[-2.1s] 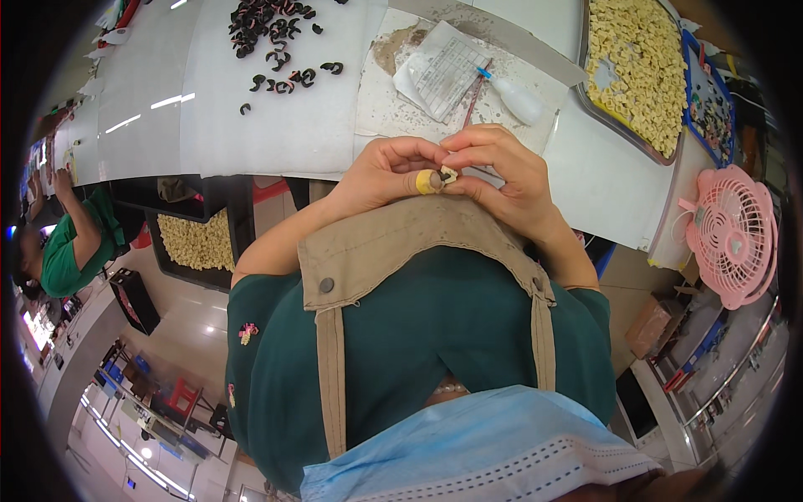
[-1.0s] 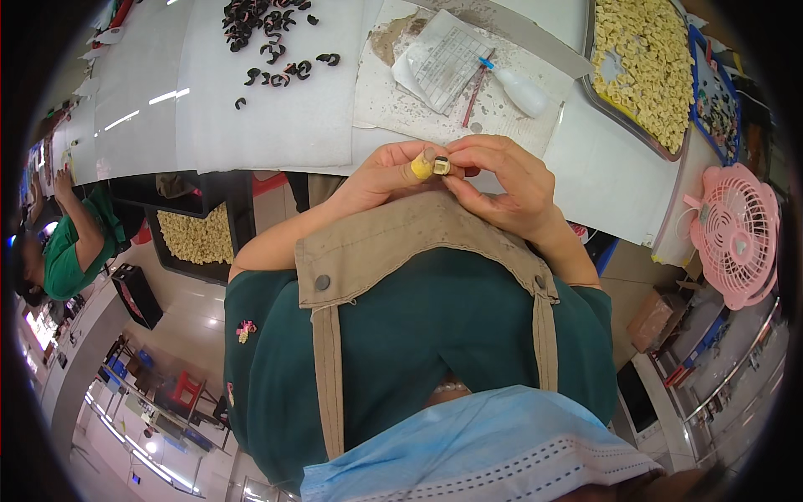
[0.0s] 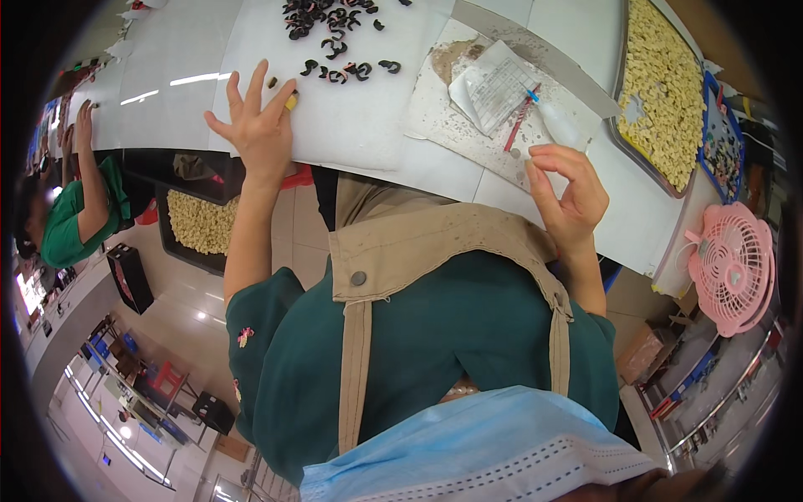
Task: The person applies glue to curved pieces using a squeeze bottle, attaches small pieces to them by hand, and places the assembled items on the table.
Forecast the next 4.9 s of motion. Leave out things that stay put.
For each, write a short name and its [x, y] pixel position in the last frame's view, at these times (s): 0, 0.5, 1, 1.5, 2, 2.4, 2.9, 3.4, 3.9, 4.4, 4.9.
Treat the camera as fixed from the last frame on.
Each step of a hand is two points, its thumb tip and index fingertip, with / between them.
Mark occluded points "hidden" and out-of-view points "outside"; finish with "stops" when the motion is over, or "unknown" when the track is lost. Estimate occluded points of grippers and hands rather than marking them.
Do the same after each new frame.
white glue bottle with blue nozzle: [558, 124] [558, 131] [549, 197] [533, 207] [538, 209] [534, 213] [568, 162] [554, 117] stops
black curved piece: [295, 95] [449, 142] [465, 161] [464, 167] [467, 168] [466, 168] [462, 161] [460, 147] [474, 159] [476, 163] [488, 190]
small cream piece: hidden hidden hidden hidden hidden hidden hidden [648, 121] [597, 121] [490, 167] [494, 191]
left hand: [280, 103]/[296, 81] [441, 151]/[445, 129] [460, 174]/[466, 149] [459, 180]/[467, 157] [460, 180]/[468, 157] [461, 181]/[468, 156] [456, 175]/[462, 150] [447, 159]/[464, 136] [466, 172]/[474, 150] [467, 175]/[477, 156] [476, 195]/[489, 179]
right hand: [531, 166]/[541, 159] [547, 138]/[567, 122] [532, 201]/[548, 185] [512, 206]/[529, 195] [516, 208]/[534, 199] [513, 211]/[530, 203] [569, 156]/[570, 151] [646, 122]/[649, 125] [601, 130]/[601, 118] [497, 175]/[482, 139] [498, 194]/[497, 169]

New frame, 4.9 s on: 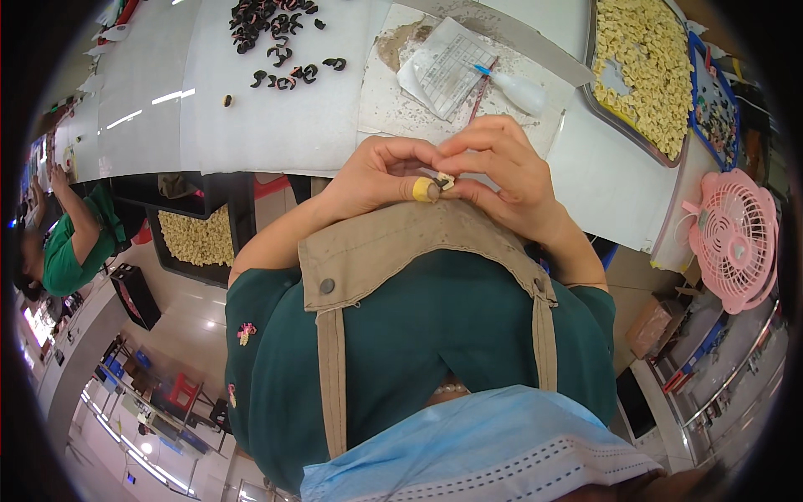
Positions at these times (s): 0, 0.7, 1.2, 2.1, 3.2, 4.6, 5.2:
white glue bottle with blue nozzle: [518, 92] [518, 92] [518, 92] [518, 92] [511, 173] [500, 196] [534, 114]
black curved piece: [439, 181] [438, 155] [430, 154] hidden [239, 90] stops
small cream piece: [445, 181] [438, 161] [431, 160] hidden [237, 89] stops
left hand: [433, 186]/[448, 167] [423, 156]/[454, 152] [412, 151]/[446, 150] [256, 95]/[247, 76] [421, 169]/[428, 145] stops
right hand: [459, 182]/[449, 156] [453, 168]/[456, 142] [449, 162]/[450, 146] [468, 144]/[473, 123] [497, 178]/[514, 161] [479, 197]/[499, 189] [538, 113]/[544, 113]

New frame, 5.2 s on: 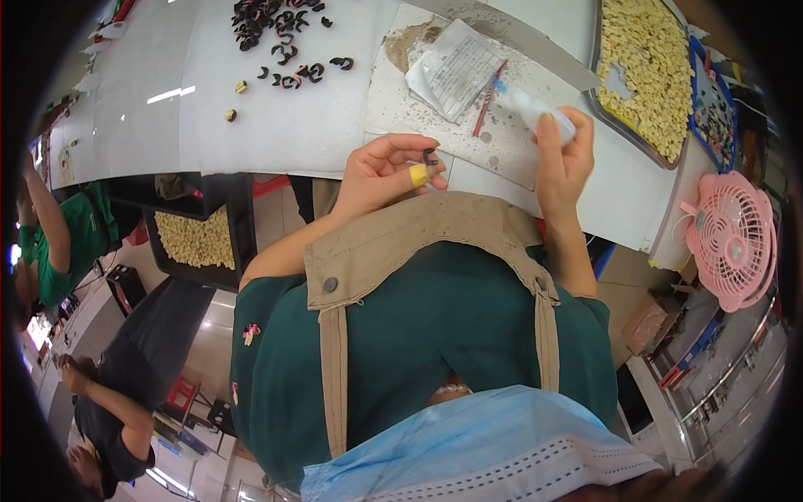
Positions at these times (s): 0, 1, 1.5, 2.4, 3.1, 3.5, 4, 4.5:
white glue bottle with blue nozzle: [541, 117] [525, 93] stops
black curved piece: [429, 157] [439, 151] [441, 146] [455, 199] [453, 163] [453, 160] [249, 116] hidden
small cream piece: hidden hidden [469, 157] [458, 200] [451, 171] [453, 166] [247, 118] hidden
left hand: [423, 171]/[431, 144] [431, 159]/[448, 138] [429, 154]/[446, 133] [445, 203]/[454, 183] [436, 159]/[465, 162] [436, 153]/[468, 158] [257, 125]/[252, 107] [249, 74]/[260, 55]
right hand: [545, 117]/[550, 116] [645, 84]/[646, 69] [473, 155]/[472, 137] [460, 201]/[462, 182] [459, 183]/[467, 162] [465, 167]/[471, 152] [476, 161]/[486, 132] [502, 154]/[505, 143]

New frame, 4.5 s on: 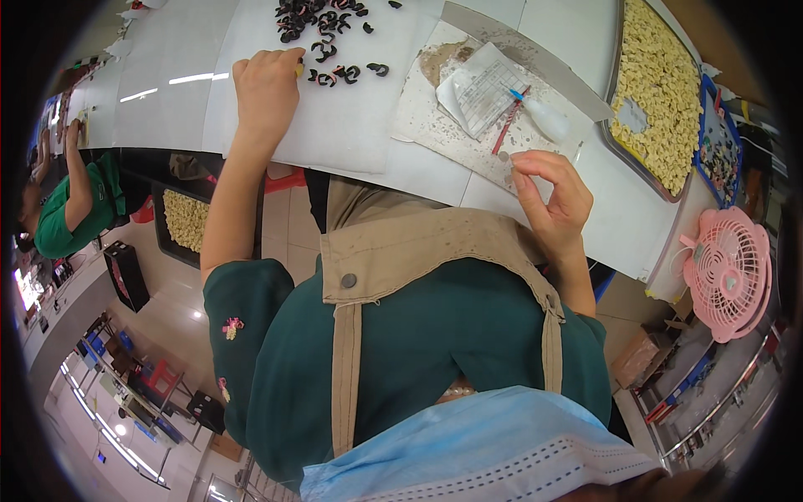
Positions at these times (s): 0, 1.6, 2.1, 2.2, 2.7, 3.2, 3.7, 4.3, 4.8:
white glue bottle with blue nozzle: [545, 118] [526, 209] [525, 214] [525, 213] [552, 150] [532, 133] stops
black curved piece: [301, 60] [460, 170] [460, 171] [460, 172] [454, 165] [459, 151] [474, 153] [480, 188] [473, 175]
small cream piece: hidden hidden hidden hidden hidden hidden [526, 159] [485, 191] [472, 182]
left hand: [287, 67]/[300, 49] [453, 185]/[462, 158] [452, 183]/[462, 157] [452, 183]/[462, 157] [447, 179]/[455, 154] [452, 165]/[460, 138] [465, 161]/[478, 142] [473, 183]/[490, 168] [461, 171]/[481, 180]
right hand: [519, 173]/[523, 163] [506, 203]/[525, 199] [507, 211]/[527, 211] [507, 211]/[526, 211] [555, 145]/[563, 145] [645, 106]/[651, 103] [530, 164]/[537, 141] [486, 194]/[487, 173] [485, 192]/[493, 167]

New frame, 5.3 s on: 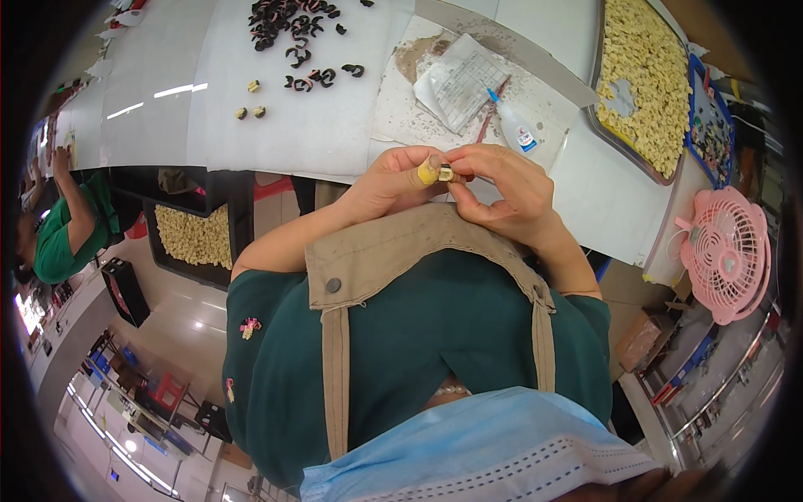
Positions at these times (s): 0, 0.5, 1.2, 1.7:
black curved piece: [445, 168] [277, 116] stops
small cream piece: [445, 174] [275, 117] stops
left hand: [429, 162]/[458, 168] [269, 127]/[269, 112] [288, 50]/[294, 37] [271, 55]/[280, 41]
right hand: [457, 175]/[462, 162] [486, 172]/[501, 142] [517, 153]/[520, 144] [522, 150]/[524, 139]

